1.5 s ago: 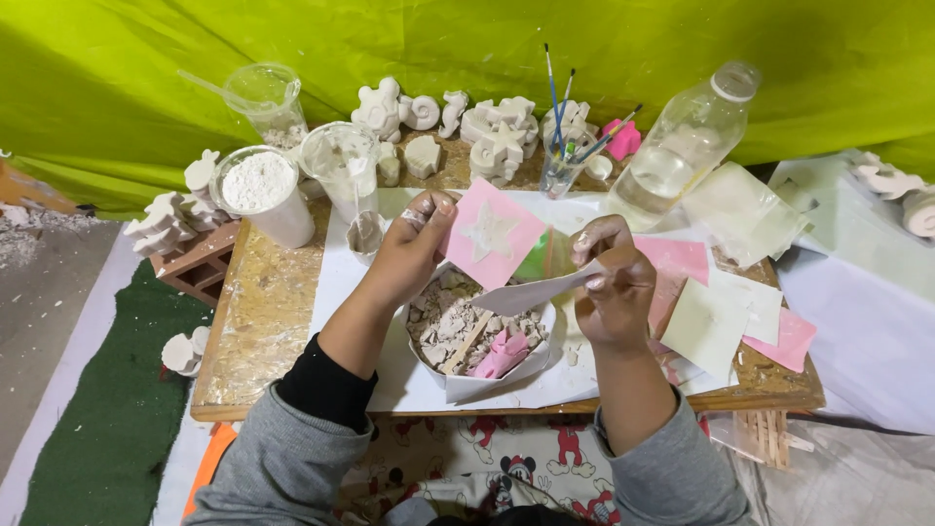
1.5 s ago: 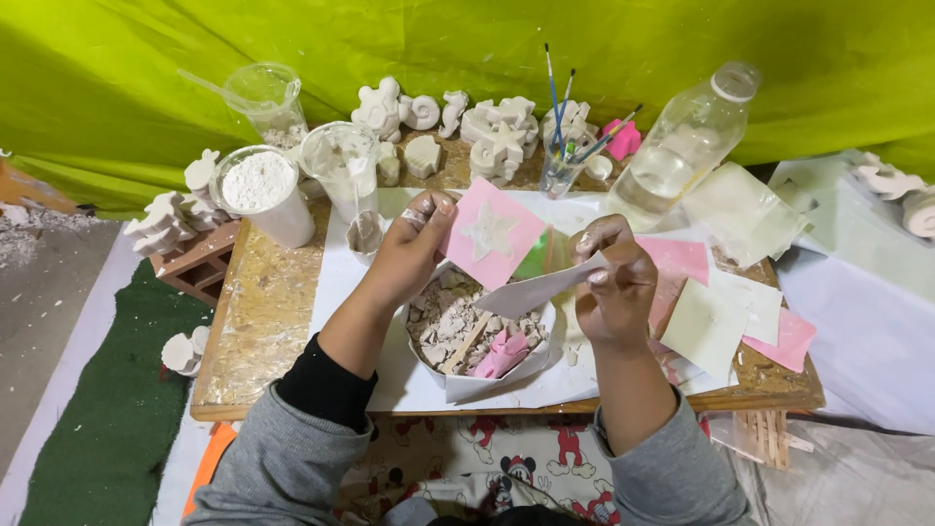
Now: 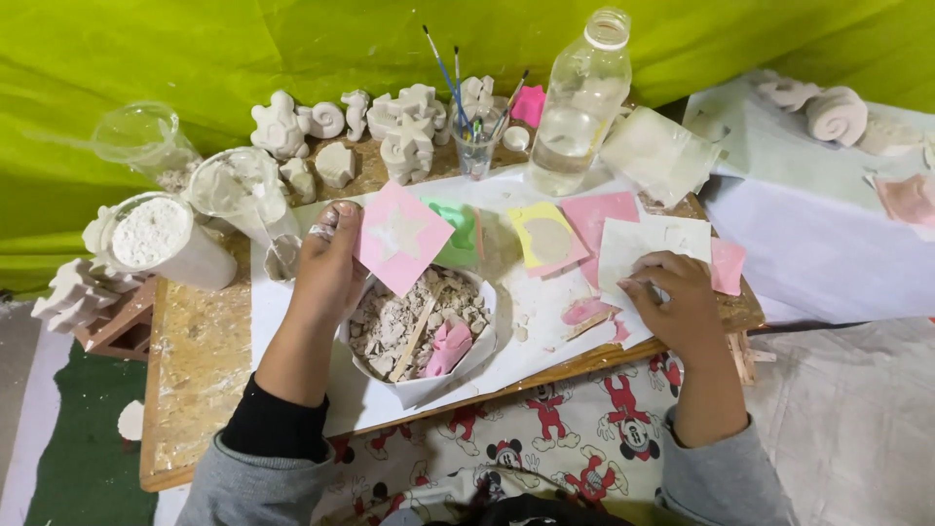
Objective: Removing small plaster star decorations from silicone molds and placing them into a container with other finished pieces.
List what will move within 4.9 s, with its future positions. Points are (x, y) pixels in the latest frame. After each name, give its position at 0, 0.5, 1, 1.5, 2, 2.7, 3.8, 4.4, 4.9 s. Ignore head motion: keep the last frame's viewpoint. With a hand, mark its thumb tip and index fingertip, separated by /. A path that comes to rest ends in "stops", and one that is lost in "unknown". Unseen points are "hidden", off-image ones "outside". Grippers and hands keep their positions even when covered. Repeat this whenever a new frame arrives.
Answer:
pink silicone star mold: (400, 237) (398, 231) (398, 232) (394, 232) (391, 231) (388, 231) (382, 229) stops
plaster star: (399, 234) (397, 229) (397, 229) (394, 231) (391, 229) (388, 229) (382, 226) stops
white paper square: (637, 257) (624, 260) (656, 245) (656, 245) (656, 245) (634, 250) (646, 196) (543, 228) (538, 221)
yellow silicone mold: (546, 237) (546, 237) (546, 237) (546, 237) (546, 237) (546, 237) (546, 237) (546, 237) (525, 250)
left hand: (347, 213)/(367, 224) (344, 209)/(350, 213) (343, 211)/(353, 215) (348, 210)/(356, 218) (343, 212)/(349, 221) (339, 215)/(346, 219) (332, 214)/(338, 219) stops
right hand: (623, 279)/(626, 288) (621, 263)/(615, 262) (555, 238)/(558, 205) (587, 235)/(579, 214) (583, 232)/(578, 207) (609, 301)/(616, 260) (683, 207)/(690, 212) (547, 278)/(546, 267) (542, 272)/(514, 242)

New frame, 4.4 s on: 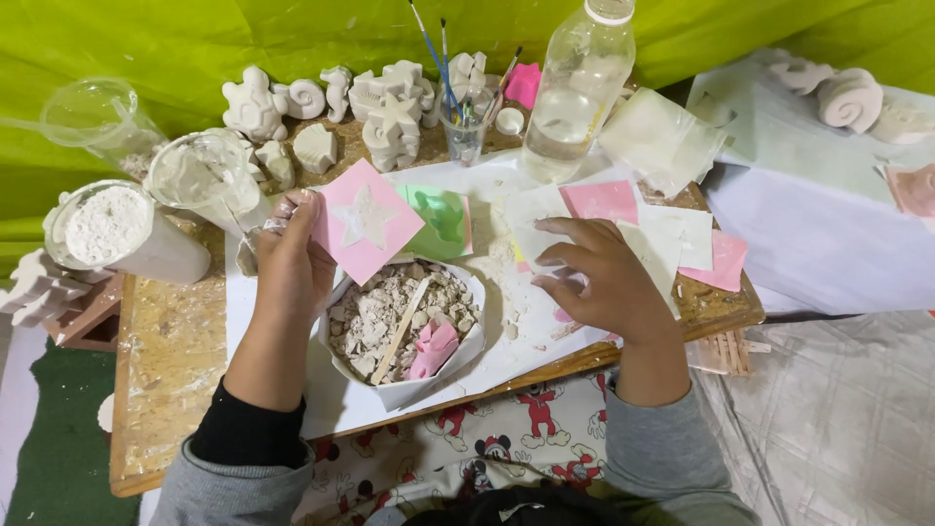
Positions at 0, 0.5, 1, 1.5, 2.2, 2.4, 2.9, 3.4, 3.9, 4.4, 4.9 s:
pink silicone star mold: (364, 221) (363, 219) (359, 218) (363, 219) (367, 223) (366, 221) (378, 215) (387, 238) (394, 242) (393, 248) (386, 245)
plaster star: (364, 218) (363, 217) (360, 217) (363, 216) (366, 220) (365, 218) (378, 212) (387, 238) (394, 244) stops
white paper square: (538, 224) (533, 215) (612, 245) (786, 207) (791, 136) (794, 146) (830, 132) hidden hidden hidden hidden
yellow silicone mold: (514, 245) (518, 244) (585, 200) (782, 158) (790, 118) (794, 124) (787, 130) stops
left hand: (310, 202)/(316, 207) (308, 204)/(314, 206) (305, 200)/(311, 202) (315, 191)/(323, 192) (322, 195)/(337, 196) (321, 197)/(335, 197) (323, 191)/(329, 204) (334, 208)/(346, 216) (349, 208)/(351, 226) (348, 205)/(355, 225) (339, 203)/(352, 218)
right hand: (540, 275)/(539, 263) (535, 266)/(507, 235) (635, 220)/(626, 206) (815, 178)/(807, 166) (827, 109)/(829, 112) (839, 118)/(841, 138) (641, 116)/(672, 97) (432, 224)/(428, 214) (421, 229)/(437, 237) stops

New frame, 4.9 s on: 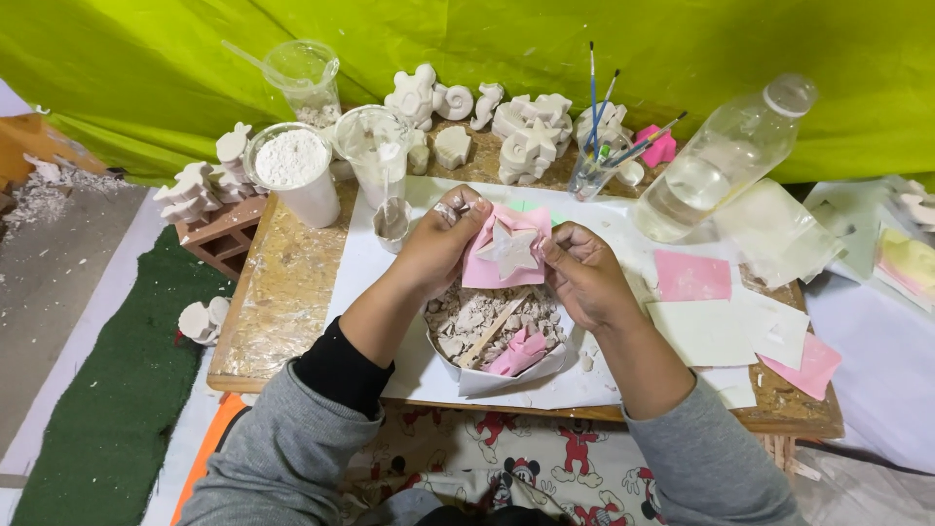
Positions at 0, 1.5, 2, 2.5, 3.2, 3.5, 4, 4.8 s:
pink silicone star mold: (505, 247) (555, 222) (551, 219) (607, 217) (620, 234) (616, 262) (631, 270) (631, 270)
plaster star: (510, 251) (508, 223) (503, 245) (477, 211) (463, 206) (478, 212) (477, 217) (494, 206)
wooden craft stick: (494, 327) (494, 327) (494, 327) (494, 327) (494, 327) (494, 327) (494, 327) (527, 306)
left hand: (486, 197)/(489, 214) (453, 188)/(502, 185) (533, 282)/(511, 217) (458, 210)/(488, 194) (417, 185)/(488, 199) (439, 181)/(505, 218) (470, 209)/(485, 223) (481, 199)/(486, 190)
right hand: (544, 244)/(550, 250) (578, 220)/(579, 226) (594, 229)/(585, 232) (637, 211)/(623, 195) (618, 234)/(653, 184) (615, 262)/(652, 224) (537, 287)/(531, 281) (501, 318)/(502, 313)

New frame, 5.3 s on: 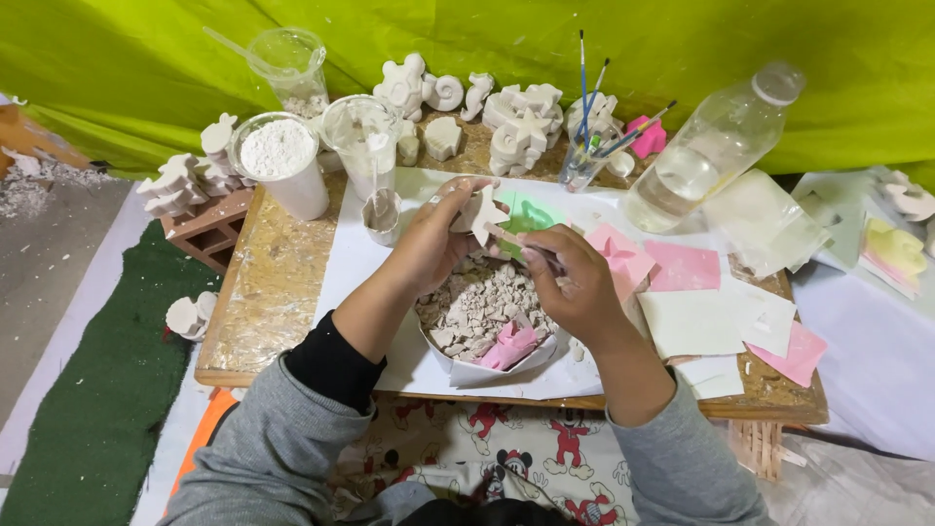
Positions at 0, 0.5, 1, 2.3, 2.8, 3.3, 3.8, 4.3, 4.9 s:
plaster star: (481, 213) (484, 246) (480, 255) (479, 247) (486, 234) (489, 230) stops
wooden craft stick: (514, 241) (511, 246) (503, 256) (518, 248) (521, 256) (529, 229) (514, 245) stops
left hand: (466, 182)/(492, 183) (473, 193)/(504, 232) (470, 190)/(502, 242) (447, 184)/(502, 239) (455, 190)/(501, 214) (466, 196)/(502, 199) (457, 187)/(506, 196) (449, 185)/(512, 206) (444, 184)/(510, 208)
right hand: (523, 252)/(517, 241) (532, 252)/(513, 245) (520, 261)/(503, 257) (528, 258)/(517, 243) (525, 266)/(505, 235) (541, 240)/(528, 222) (519, 253)/(499, 242) (517, 258)/(498, 246) (528, 253)/(512, 241)

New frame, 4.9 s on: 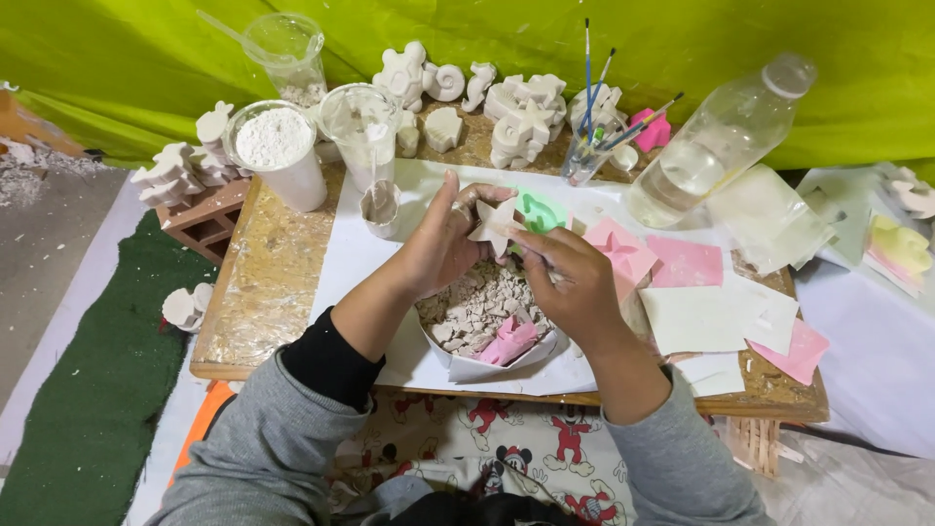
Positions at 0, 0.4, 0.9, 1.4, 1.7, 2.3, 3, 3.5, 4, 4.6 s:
wooden craft stick: (523, 241) (513, 240) (514, 248) (526, 237) (523, 239) (522, 238) (532, 225) (532, 225) (526, 237) (528, 235)
left hand: (445, 176)/(512, 202) (446, 180)/(514, 207) (439, 179)/(510, 215) (422, 171)/(502, 199) (429, 175)/(506, 201) (437, 177)/(514, 207) (441, 180)/(519, 219) (446, 184)/(517, 223) stops
right hand: (530, 248)/(513, 235) (526, 255)/(507, 244) (533, 257)/(510, 246) (536, 250)/(519, 236) (530, 249)/(512, 238) (528, 250)/(508, 237) (548, 238)/(533, 225) (553, 236)/(536, 227) (541, 244)/(522, 235) (542, 240)/(522, 232)

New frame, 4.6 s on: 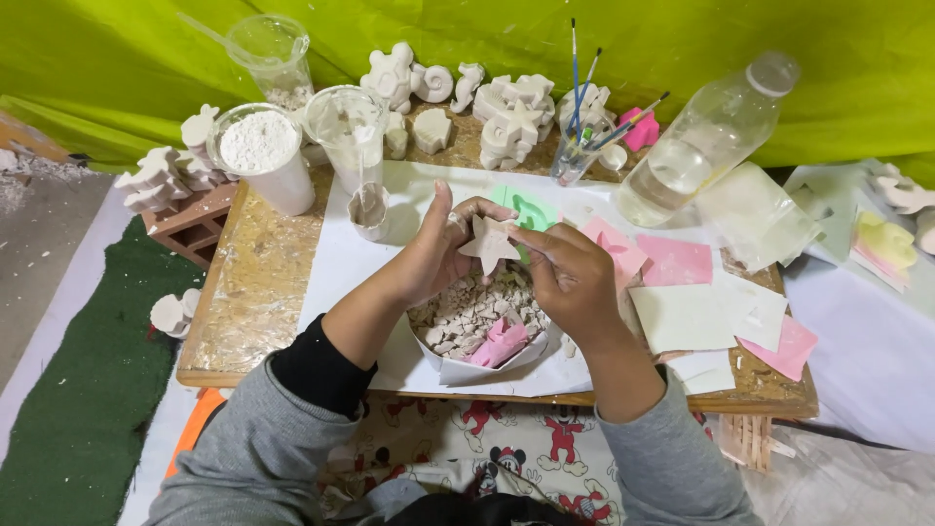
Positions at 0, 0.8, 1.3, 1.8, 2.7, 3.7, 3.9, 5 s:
plaster star: (489, 243) (490, 244) (490, 244) (490, 237) (478, 196) (490, 243) (488, 239) (459, 204)
wooden craft stick: (517, 235) (513, 240) (516, 238) (511, 232) (558, 224) (517, 223) (516, 228) (498, 281)
left hand: (435, 183)/(509, 222) (436, 185)/(508, 222) (434, 186)/(509, 225) (458, 190)/(505, 199) (477, 224)/(484, 180) (453, 193)/(505, 225) (448, 186)/(506, 219) (414, 177)/(462, 190)
right hand: (531, 240)/(510, 233) (525, 247)/(505, 241) (534, 240)/(511, 236) (532, 240)/(512, 228) (570, 226)/(566, 212) (541, 229)/(523, 221) (539, 230)/(522, 223) (497, 286)/(479, 285)

